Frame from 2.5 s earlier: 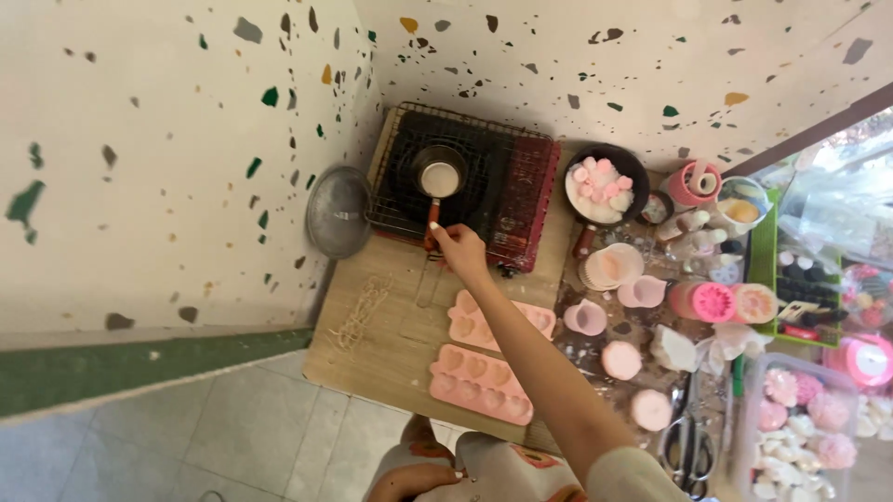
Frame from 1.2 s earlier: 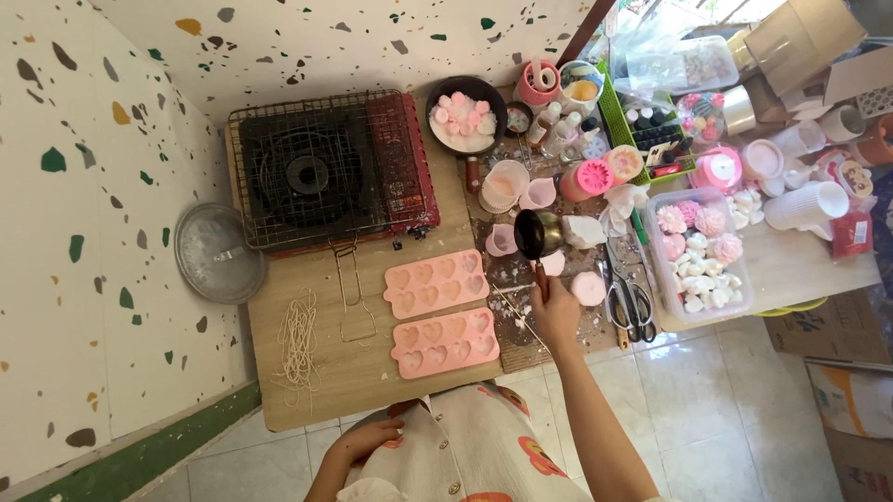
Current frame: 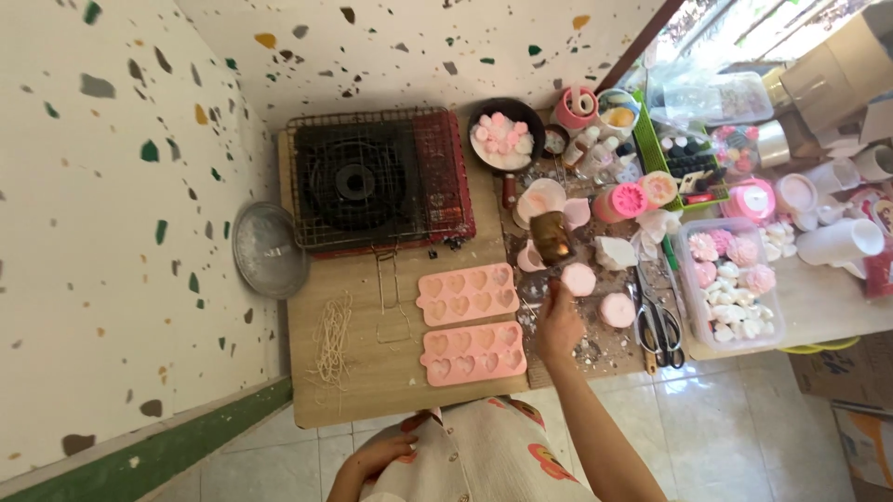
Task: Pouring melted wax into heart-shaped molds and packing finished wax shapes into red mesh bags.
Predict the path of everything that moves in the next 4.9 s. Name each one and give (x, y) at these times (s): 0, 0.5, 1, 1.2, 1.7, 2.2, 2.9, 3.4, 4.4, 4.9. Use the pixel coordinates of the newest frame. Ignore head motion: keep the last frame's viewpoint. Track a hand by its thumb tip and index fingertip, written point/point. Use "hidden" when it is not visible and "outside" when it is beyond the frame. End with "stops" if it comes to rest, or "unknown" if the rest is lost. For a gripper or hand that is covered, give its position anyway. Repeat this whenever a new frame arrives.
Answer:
small steel saucepan with wooden handle: (551, 237) (374, 166) (394, 164) stops
small clear dropper bottle: (600, 155) (600, 155) (600, 155) (629, 170) (667, 147) (721, 254) (569, 304) (522, 274) (525, 245) (526, 244)
right hand: (549, 291)/(558, 283) (382, 208)/(385, 212) (631, 181)/(637, 187) (639, 166)/(656, 145) (681, 133)/(691, 139) (751, 226)/(755, 231) (712, 252)/(706, 243) (688, 300)/(678, 294) (701, 307)/(693, 299) (699, 308)/(694, 301)

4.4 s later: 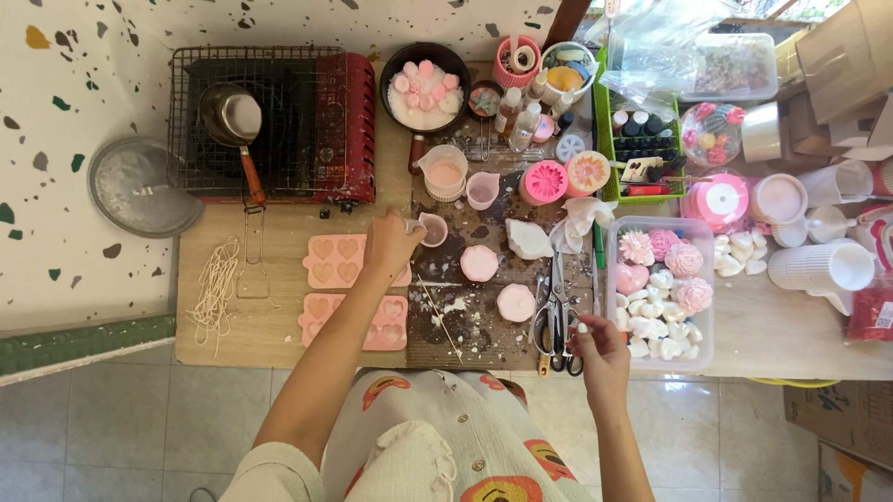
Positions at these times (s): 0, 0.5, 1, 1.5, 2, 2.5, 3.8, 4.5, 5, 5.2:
small pink pouring cup: (433, 230) (433, 230) (433, 230) (433, 230) (433, 230) (433, 230) (428, 233) (463, 246) (499, 273) (516, 282)
small clear dropper bottle: (410, 226) (414, 225) (415, 226) (411, 227) (403, 243) (428, 248) (541, 132) stops
thin metal stirring spoon: hidden hidden hidden hidden hidden hidden hidden hidden (629, 285) (569, 297)
left hand: (424, 228)/(408, 228) (424, 227)/(406, 221) (427, 228)/(407, 222) (421, 227)/(400, 222) (389, 239)/(400, 247) (410, 240)/(418, 251) (435, 246)/(412, 214) (477, 255)/(453, 221) (514, 289)/(499, 247) (530, 299)/(516, 256)
right hand: (581, 330)/(580, 319) (581, 330)/(581, 321) (577, 321)/(577, 311) (568, 319)/(570, 306) (484, 258)/(487, 243) (488, 232)/(483, 218) (563, 147)/(574, 163) (536, 325)/(544, 334) (662, 318)/(663, 300) (612, 327)/(609, 315)

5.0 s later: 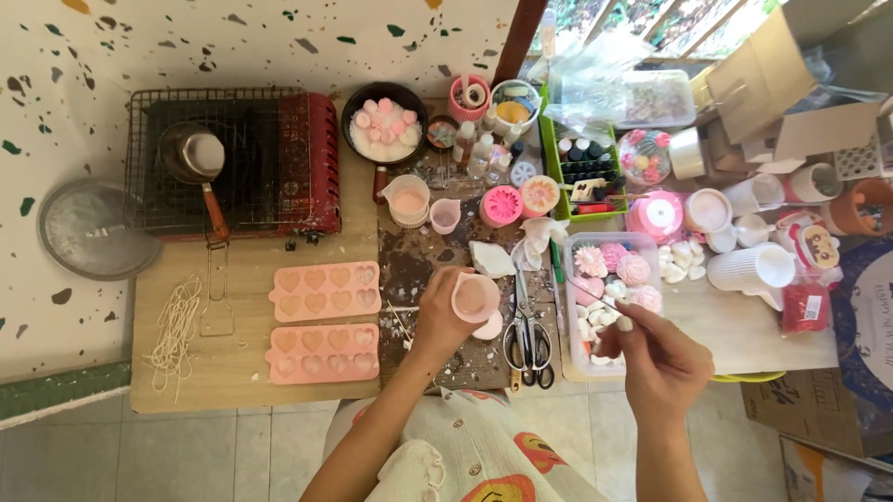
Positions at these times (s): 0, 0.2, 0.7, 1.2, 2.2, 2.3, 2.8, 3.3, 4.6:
small pink pouring cup: (474, 297) (492, 306) (504, 305) (503, 302) (492, 296) (490, 294) (486, 290) (471, 291) (468, 287)
thin metal stirring spoon: (592, 294) (540, 311) (519, 320) (511, 317) (496, 312) (498, 294) (492, 310) (477, 290) (473, 302)
left hand: (490, 310)/(471, 273) (506, 318)/(488, 279) (516, 323)/(496, 281) (518, 315)/(496, 275) (510, 309)/(485, 275) (508, 310)/(483, 274) (495, 308)/(472, 268) (488, 305)/(462, 266) (480, 299)/(456, 263)
right hand: (625, 321)/(623, 304) (582, 335)/(578, 323) (527, 336)/(518, 321) (525, 335)/(521, 321) (513, 326)/(511, 314) (511, 325)/(505, 311) (506, 321)/(498, 307) (497, 322)/(489, 307) (487, 316)/(479, 305)

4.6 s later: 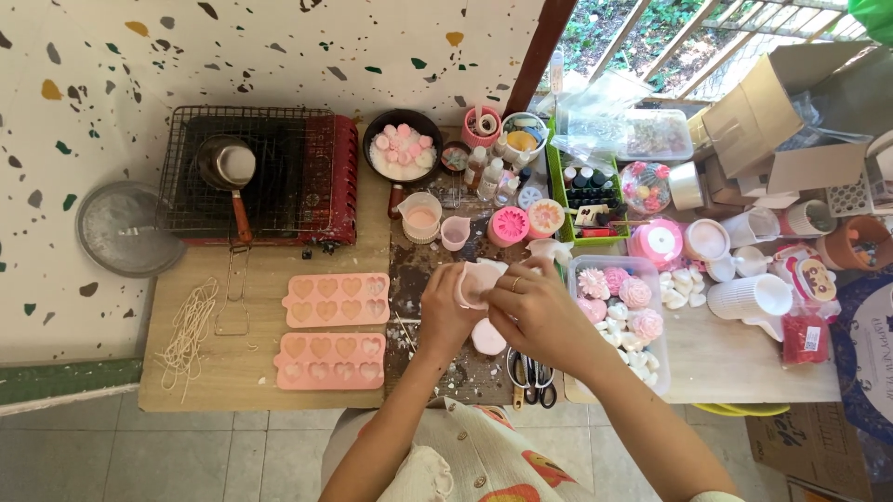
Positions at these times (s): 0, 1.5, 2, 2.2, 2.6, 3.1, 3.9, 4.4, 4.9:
small pink pouring cup: (476, 286) (473, 282) (466, 282) (466, 283) (463, 282) (463, 282) (456, 280) stops
thin metal stirring spoon: (481, 293) hidden (470, 284) (474, 285) (471, 282) (466, 283) (459, 286) stops
left hand: (486, 300)/(465, 264) (479, 298)/(458, 263) (479, 298)/(458, 261) (479, 298)/(456, 262) (479, 299)/(454, 262) (473, 299)/(452, 263) (467, 295)/(445, 263) stops
right hand: (493, 306)/(486, 296) (485, 312)/(478, 299) (485, 310)/(477, 297) (485, 309)/(476, 297) (484, 305)/(476, 293) (478, 303)/(470, 293) (474, 302)/(464, 292) (469, 298)/(460, 288) (474, 295)/(466, 286)

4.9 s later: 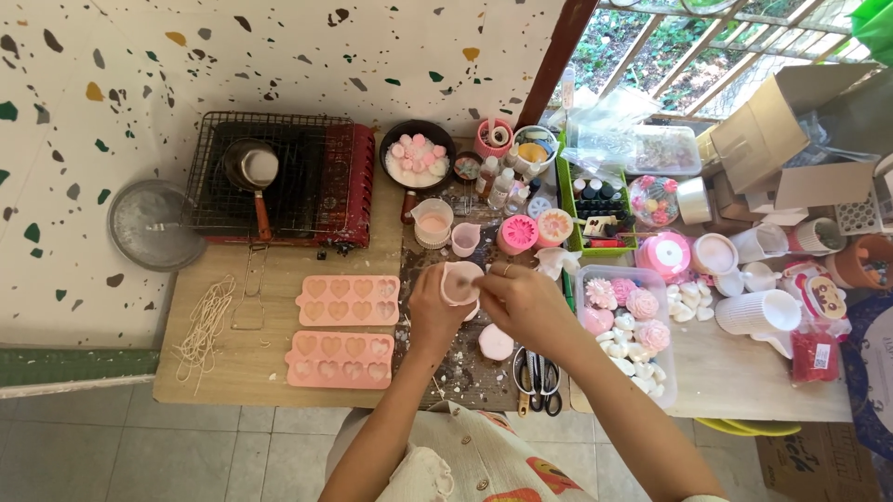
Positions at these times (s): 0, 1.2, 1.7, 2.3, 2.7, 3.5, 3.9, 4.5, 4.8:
small pink pouring cup: (460, 283) (471, 281) (463, 281) (402, 307) (418, 328) (414, 395) (421, 379) stops
thin metal stirring spoon: (467, 283) (478, 275) (476, 275) (449, 216) (436, 245) stops
left hand: (476, 295)/(451, 265) (483, 294)/(461, 264) (479, 293)/(454, 264) (422, 312)/(387, 287) (440, 340)/(398, 305) (283, 389)/(286, 380) (271, 375)/(276, 367) stops
right hand: (482, 297)/(475, 288) (489, 301)/(482, 291) (499, 306)/(489, 291) (465, 218)/(459, 210) (415, 360)/(433, 299) (410, 410)/(417, 377) (421, 394)/(423, 360) stops

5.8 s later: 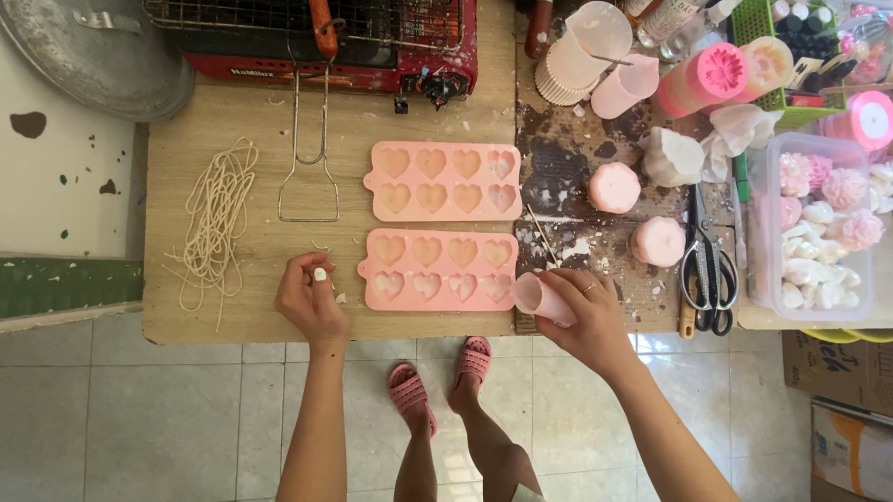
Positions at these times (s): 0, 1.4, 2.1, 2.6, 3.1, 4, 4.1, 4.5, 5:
small pink pouring cup: (543, 297) (513, 292) (509, 290) (512, 287) (507, 292) (517, 248) (568, 171) (566, 126) (571, 108)
left hand: (319, 269)/(324, 257) (319, 266)/(324, 258) (319, 267)/(322, 259) (321, 264)/(322, 257) (323, 265)/(325, 257) (320, 261)/(322, 256) (320, 261)/(322, 255) (322, 252)/(321, 249) (302, 240)/(313, 234)
right hand: (541, 320)/(542, 275) (512, 315)/(506, 266) (501, 311)/(489, 271) (508, 312)/(494, 268) (501, 313)/(490, 275) (506, 253)/(531, 224) (552, 181)/(587, 156) (542, 150)/(618, 90) (611, 391)/(611, 396)

